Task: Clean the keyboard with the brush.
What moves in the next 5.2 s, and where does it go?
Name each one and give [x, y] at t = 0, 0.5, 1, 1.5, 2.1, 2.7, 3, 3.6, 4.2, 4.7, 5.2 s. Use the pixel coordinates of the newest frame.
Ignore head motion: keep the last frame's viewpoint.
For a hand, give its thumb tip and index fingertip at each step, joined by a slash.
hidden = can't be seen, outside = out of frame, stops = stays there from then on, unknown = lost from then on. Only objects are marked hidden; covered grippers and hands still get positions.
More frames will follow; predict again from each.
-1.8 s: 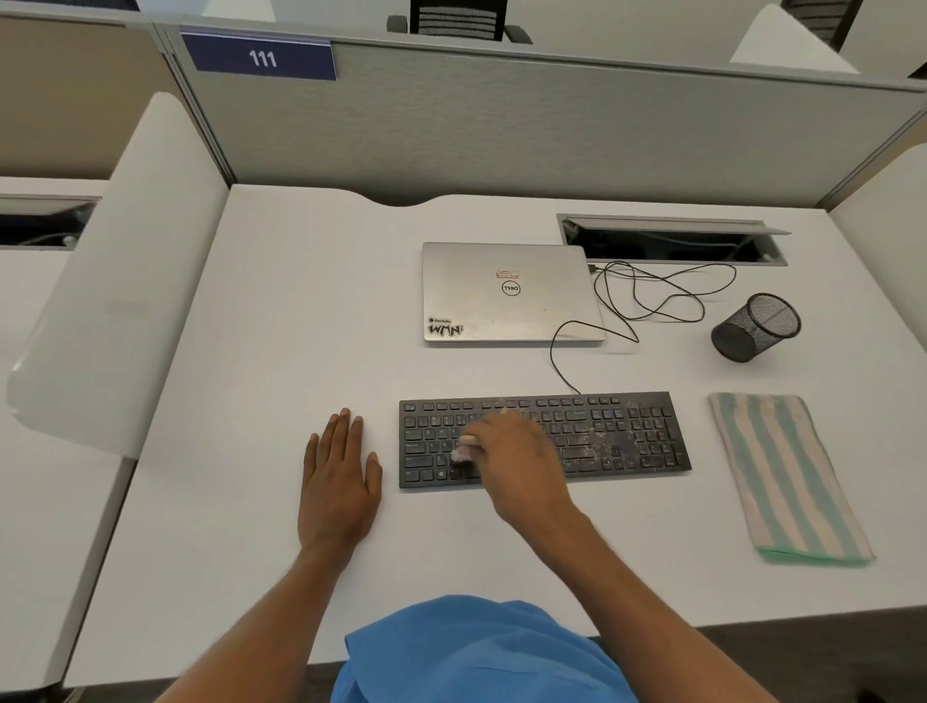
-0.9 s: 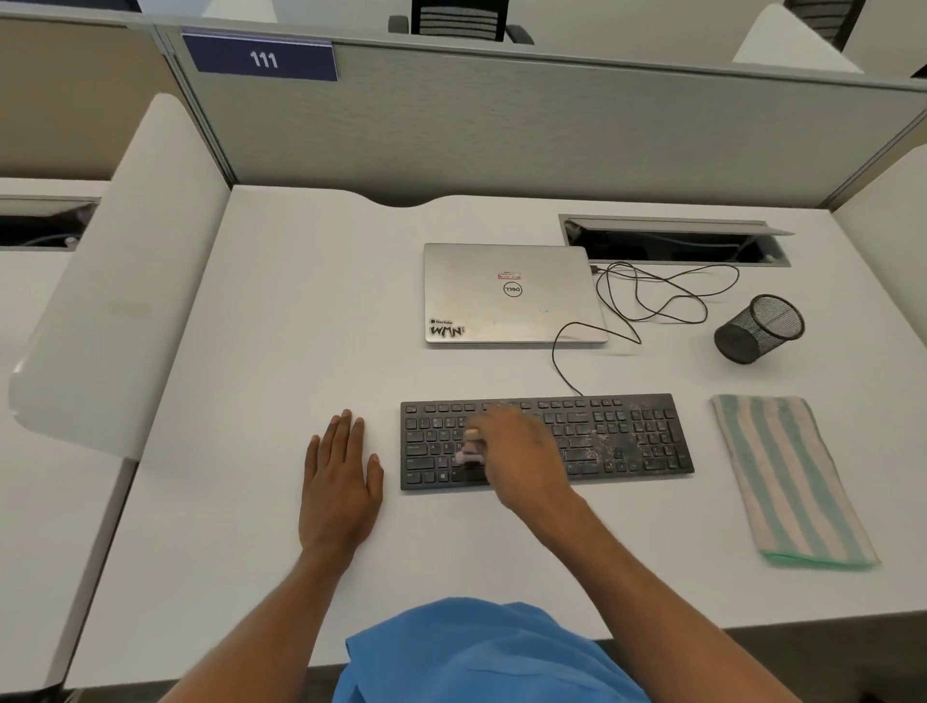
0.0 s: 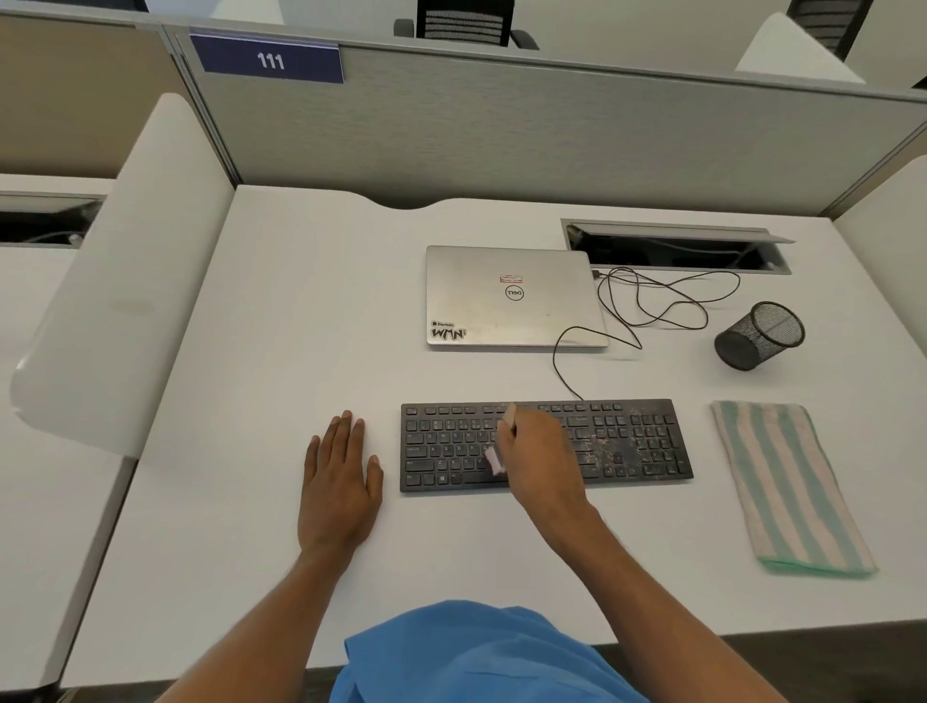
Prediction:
small cleaning brush: [498, 448] [511, 434] [501, 434] [500, 434] [483, 450] [500, 437] [464, 424] [493, 412] [495, 432] [492, 420] [486, 413]
right hand: [513, 419]/[510, 448] [524, 409]/[524, 438] [507, 414]/[509, 433] [519, 423]/[507, 426] [496, 417]/[492, 436] [508, 400]/[506, 425] [482, 410]/[479, 422] [501, 383]/[503, 407] [505, 398]/[508, 423] [501, 385]/[507, 406] [496, 380]/[499, 398]

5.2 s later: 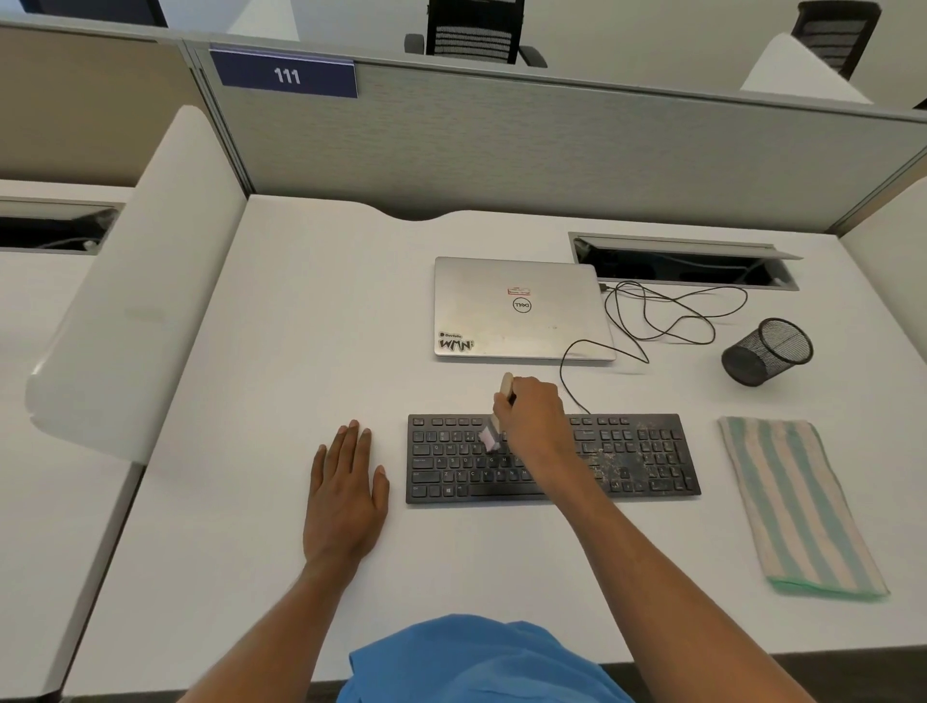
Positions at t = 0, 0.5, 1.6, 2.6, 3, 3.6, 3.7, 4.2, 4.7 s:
small cleaning brush: [494, 426] [468, 418] [528, 403] [506, 404] [510, 400] [519, 409] [520, 415] [522, 434] [522, 430]
right hand: [504, 393]/[507, 411] [486, 404]/[476, 415] [540, 391]/[537, 400] [516, 379]/[513, 407] [520, 375]/[519, 401] [531, 384]/[527, 404] [533, 387]/[532, 406] [538, 398]/[538, 420] [538, 395]/[536, 417]

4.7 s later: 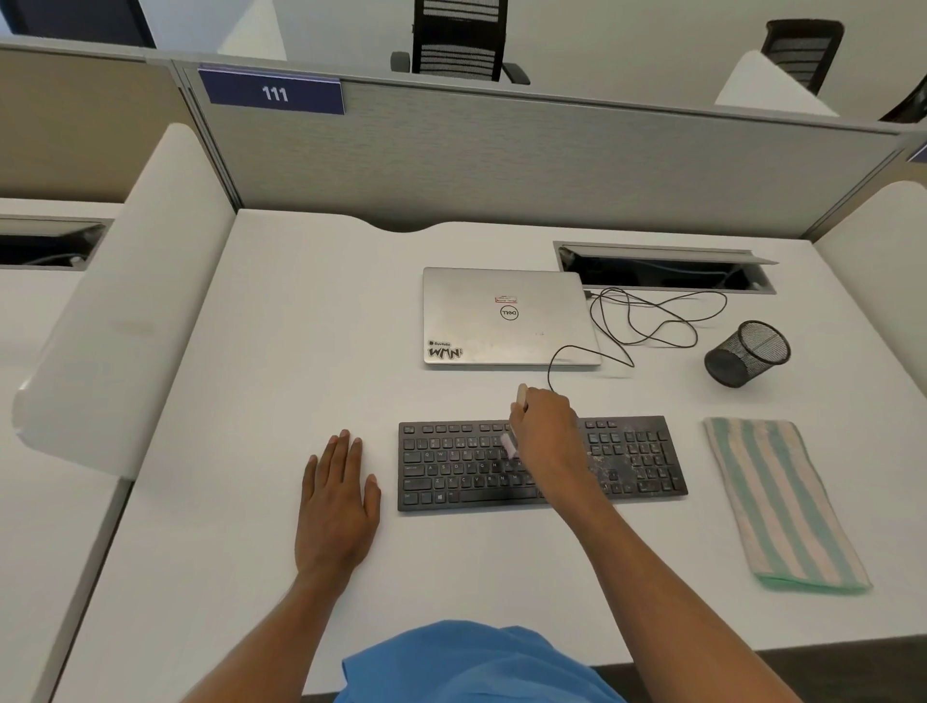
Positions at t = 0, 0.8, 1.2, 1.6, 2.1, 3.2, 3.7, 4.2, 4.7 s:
small cleaning brush: [511, 433] [494, 431] [474, 431] [509, 437] [486, 437] [490, 444] [500, 434] [506, 432] [480, 448]
right hand: [526, 399]/[524, 420] [509, 412]/[511, 432] [489, 421]/[487, 435] [524, 435]/[516, 436] [503, 437]/[487, 437] [497, 419]/[500, 444] [509, 408]/[513, 435] [514, 413]/[518, 436] [492, 432]/[494, 453]

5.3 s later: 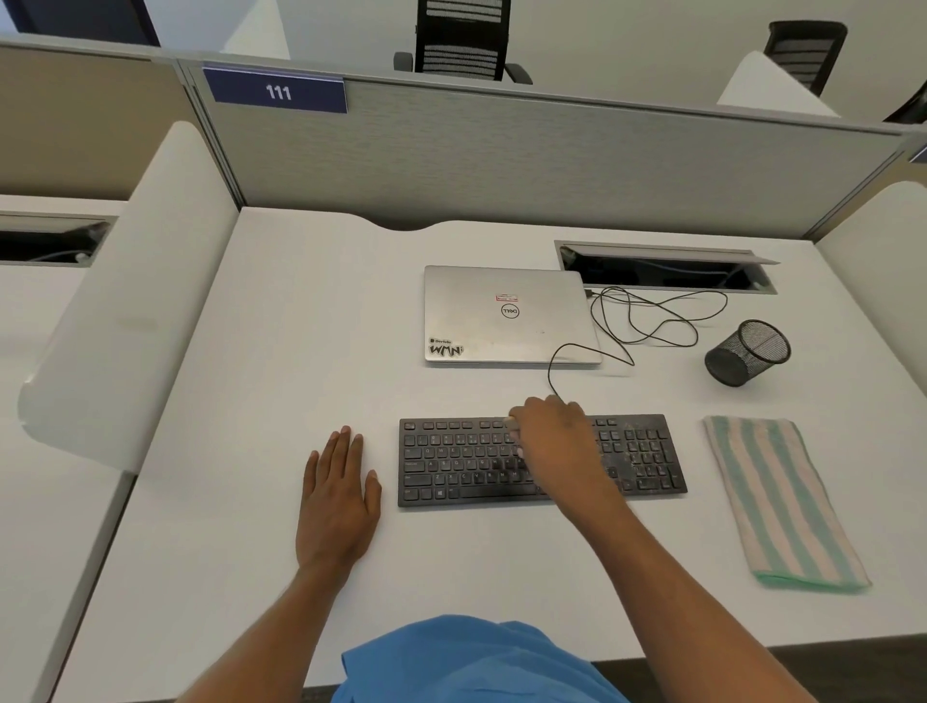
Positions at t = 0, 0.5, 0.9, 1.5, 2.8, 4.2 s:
small cleaning brush: [517, 438] [508, 448] [451, 455] [504, 442] [504, 445] [523, 460]
right hand: [528, 436]/[515, 437] [526, 435]/[516, 437] [467, 450]/[453, 456] [504, 420]/[507, 426] [516, 425]/[515, 449] [541, 446]/[527, 448]

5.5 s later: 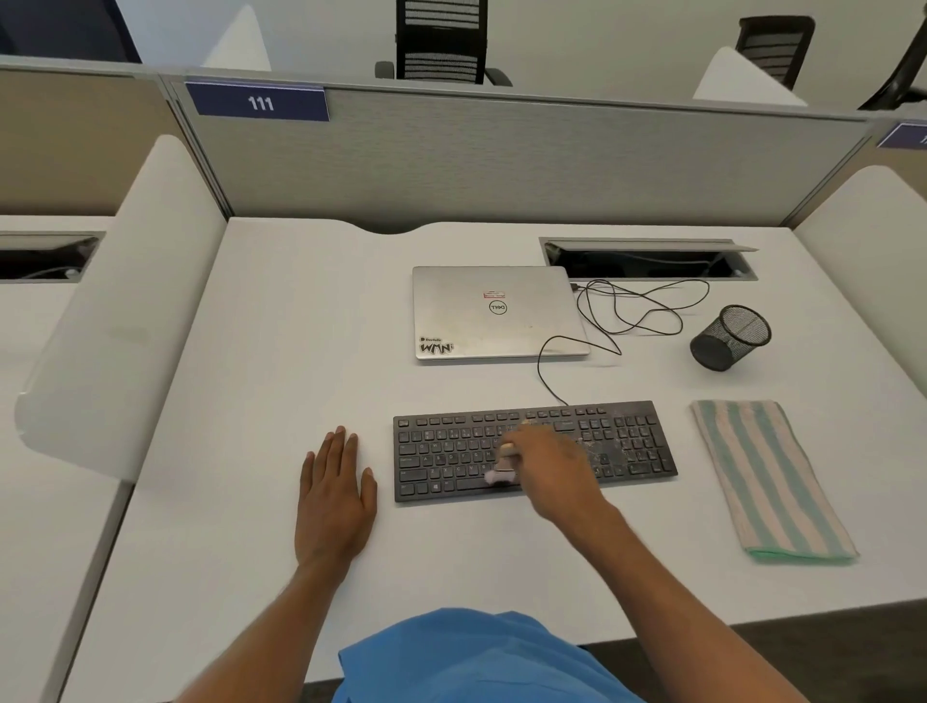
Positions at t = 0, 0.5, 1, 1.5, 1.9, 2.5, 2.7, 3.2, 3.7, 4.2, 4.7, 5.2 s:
small cleaning brush: [504, 467] [468, 483] [482, 474] [484, 465] [540, 422] [543, 405] [549, 391] [534, 393] [514, 396] [531, 390] [524, 406] [524, 410]
right hand: [519, 457]/[507, 465] [476, 480]/[464, 483] [496, 466]/[486, 473] [501, 455]/[489, 462] [557, 410]/[550, 421] [560, 399]/[550, 407] [563, 376]/[559, 388] [553, 381]/[544, 389] [529, 382]/[522, 393] [540, 372]/[541, 394] [531, 383]/[532, 405] [533, 388]/[535, 407]

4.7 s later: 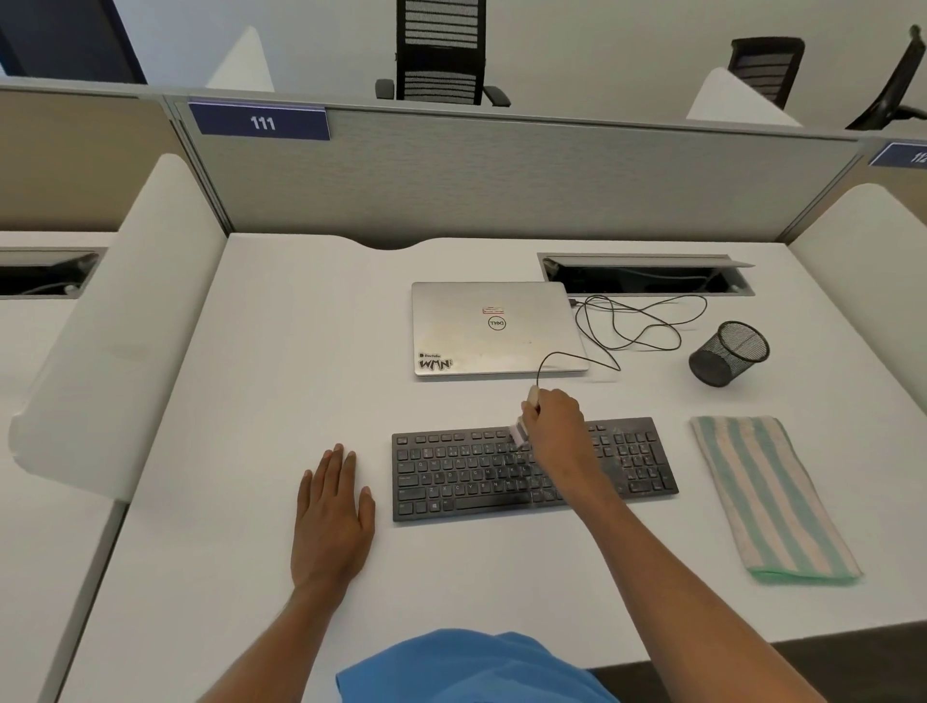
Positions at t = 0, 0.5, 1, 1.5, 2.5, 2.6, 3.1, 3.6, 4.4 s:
small cleaning brush: [523, 425] [524, 430] [509, 431] [510, 438] [475, 446] [484, 447] [493, 443] [521, 437] [511, 451]
left hand: [360, 491]/[346, 457] [360, 491]/[346, 458] [360, 491]/[345, 458] [360, 491]/[345, 458] [360, 493]/[345, 459] [360, 492]/[346, 458] [359, 492]/[345, 459] [398, 486]/[388, 450] [425, 492]/[410, 453]
right hand: [531, 402]/[531, 424] [532, 407]/[535, 426] [516, 410]/[519, 433] [518, 414]/[523, 433] [492, 435]/[480, 445] [499, 440]/[485, 444] [520, 433]/[508, 440] [545, 432]/[537, 441] [519, 427]/[520, 443]

